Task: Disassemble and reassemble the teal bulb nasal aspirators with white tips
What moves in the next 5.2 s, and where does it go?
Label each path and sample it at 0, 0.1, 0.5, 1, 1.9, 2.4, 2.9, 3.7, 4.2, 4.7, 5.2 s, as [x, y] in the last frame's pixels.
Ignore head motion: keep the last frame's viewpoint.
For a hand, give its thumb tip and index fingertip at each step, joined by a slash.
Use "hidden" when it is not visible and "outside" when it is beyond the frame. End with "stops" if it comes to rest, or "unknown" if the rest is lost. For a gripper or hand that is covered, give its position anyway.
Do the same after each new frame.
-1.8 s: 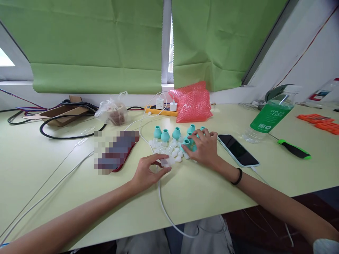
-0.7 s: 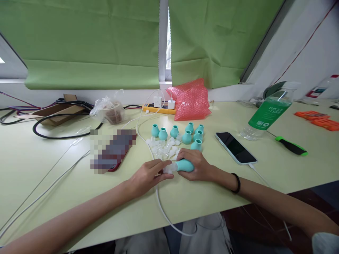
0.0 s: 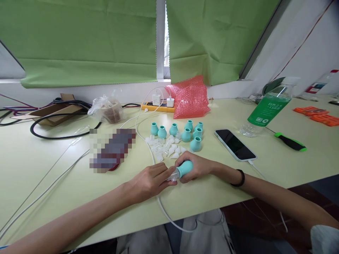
teal aspirator bulb: [185, 168] [185, 169] [187, 168] [196, 145] [190, 156] [190, 156] [187, 152] [181, 121] stops
clear plastic connector: [174, 176] [175, 178] [176, 178] [186, 143] [179, 151] [179, 151] [177, 146] [182, 115] stops
white aspirator tip: hidden hidden hidden hidden [172, 149] [172, 149] [170, 144] [182, 109] stops
left hand: [175, 183]/[178, 171] [176, 185]/[179, 173] [175, 186]/[181, 171] [176, 160]/[177, 153] [170, 152]/[173, 151] [172, 152]/[174, 148] [172, 150]/[174, 142] [159, 148]/[160, 143] [164, 150]/[167, 144] [163, 154]/[168, 150] [163, 142]/[167, 138]
right hand: [181, 181]/[181, 178] [183, 185]/[181, 181] [181, 182]/[181, 180] [183, 148]/[183, 143] [179, 156]/[179, 149] [179, 157]/[180, 150] [178, 155]/[175, 146] [181, 115]/[183, 110] [182, 111]/[184, 102] [174, 152]/[172, 150] [174, 153]/[174, 151]

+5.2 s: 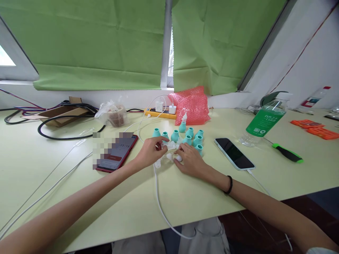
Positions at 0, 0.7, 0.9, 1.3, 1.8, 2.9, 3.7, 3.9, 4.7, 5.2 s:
clear plastic connector: [168, 145] [171, 169] [169, 167] [167, 166] [166, 166] [173, 173] [174, 173] [171, 174] [162, 166] [163, 164]
left hand: [166, 147]/[170, 144] [171, 172]/[172, 167] [170, 170]/[169, 165] [169, 170]/[168, 164] [168, 169]/[168, 162] [171, 177]/[174, 171] [171, 178]/[173, 171] [172, 181]/[174, 168] [165, 165]/[167, 166] [167, 166]/[166, 159]
right hand: [176, 159]/[175, 156] [173, 157]/[172, 159] [175, 155]/[173, 156] [173, 164]/[171, 164] [173, 168]/[170, 166] [172, 177]/[173, 173] [173, 176]/[169, 174] [173, 178]/[170, 175] [187, 145]/[198, 143] [196, 153]/[195, 149]

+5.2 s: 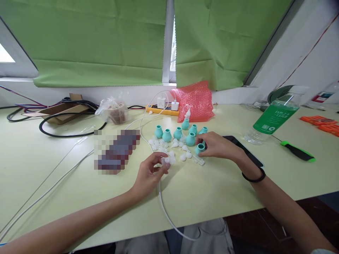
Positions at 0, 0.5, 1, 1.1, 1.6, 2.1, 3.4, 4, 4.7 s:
teal aspirator bulb: [200, 149] [183, 151] [184, 163] [184, 163] [182, 166] [182, 170] [189, 156] [183, 164] [182, 166]
clear plastic connector: [166, 162] [162, 160] [166, 161] [166, 162] [171, 166] [172, 171] [184, 151] [174, 160] [172, 162]
left hand: [170, 164]/[169, 157] [165, 162]/[167, 157] [168, 165]/[170, 160] [168, 166]/[170, 160] [173, 169]/[174, 172] [173, 175]/[175, 171] [169, 160]/[174, 163] [162, 154]/[163, 154] [166, 158]/[167, 157]
right hand: [201, 151]/[199, 146] [180, 156]/[175, 148] [181, 161]/[177, 161] [181, 160]/[178, 161] [184, 163]/[180, 162] [182, 170]/[180, 171] [176, 156]/[184, 159] [171, 165]/[180, 168] [170, 168]/[182, 171]

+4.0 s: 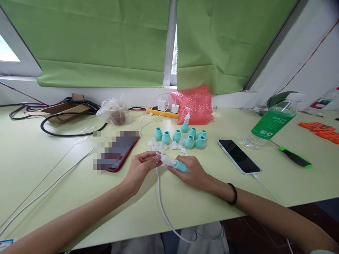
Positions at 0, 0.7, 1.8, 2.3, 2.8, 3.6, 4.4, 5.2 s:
teal aspirator bulb: [181, 167] [180, 169] [180, 172] [183, 168] [208, 122] [203, 130] stops
clear plastic connector: [172, 162] [170, 165] [172, 168] [174, 163] [212, 115] [206, 124] stops
white aspirator tip: [163, 158] [163, 161] [164, 164] [165, 160] [214, 110] [208, 120] stops
left hand: [160, 156]/[161, 156] [164, 161]/[165, 159] [167, 168]/[171, 165] [163, 165]/[171, 159] [163, 172]/[172, 169] [164, 171]/[169, 157] [165, 170]/[166, 161] [166, 169]/[165, 165]
right hand: [169, 168]/[178, 170] [168, 171]/[179, 174] [169, 173]/[179, 175] [172, 167]/[171, 163] [207, 117]/[208, 117] [181, 154]/[180, 152] [176, 158]/[173, 157] [175, 163]/[171, 162]

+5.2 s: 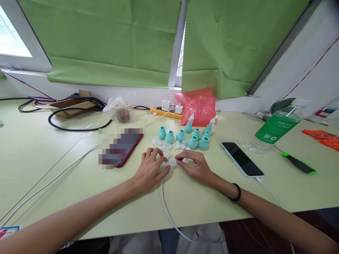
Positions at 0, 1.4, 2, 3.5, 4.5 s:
left hand: [170, 167]/[169, 163] [172, 169]/[169, 168] [172, 169]/[169, 168] [171, 169]/[167, 170] [171, 170]/[167, 170]
right hand: [179, 161]/[175, 160] [178, 168]/[175, 169] [177, 169]/[175, 170] [180, 174]/[177, 173] [181, 170]/[181, 174]

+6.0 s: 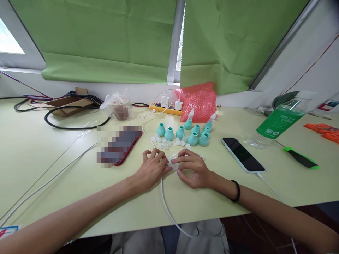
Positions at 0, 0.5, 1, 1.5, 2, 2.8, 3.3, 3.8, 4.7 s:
teal aspirator bulb: [193, 139] [193, 139] [194, 139] [192, 140] [190, 161] [186, 164] [186, 167] [186, 170] [178, 166]
clear plastic connector: [172, 162] [172, 162] [172, 160] [171, 159] [174, 162] [173, 161] [174, 164] [176, 173] [167, 162]
left hand: [171, 166]/[166, 167] [171, 167]/[166, 167] [170, 164]/[172, 157] [168, 163]/[170, 157] [169, 167]/[173, 160] [170, 164]/[172, 162] [170, 168]/[176, 162] [172, 178]/[181, 174] [171, 169]/[171, 161]
right hand: [179, 170]/[181, 176] [179, 168]/[180, 173] [192, 141]/[195, 133] [196, 139]/[199, 134] [182, 161]/[183, 158] [182, 165]/[180, 162] [181, 167]/[180, 165] [181, 181]/[181, 176] [184, 159]/[179, 155]

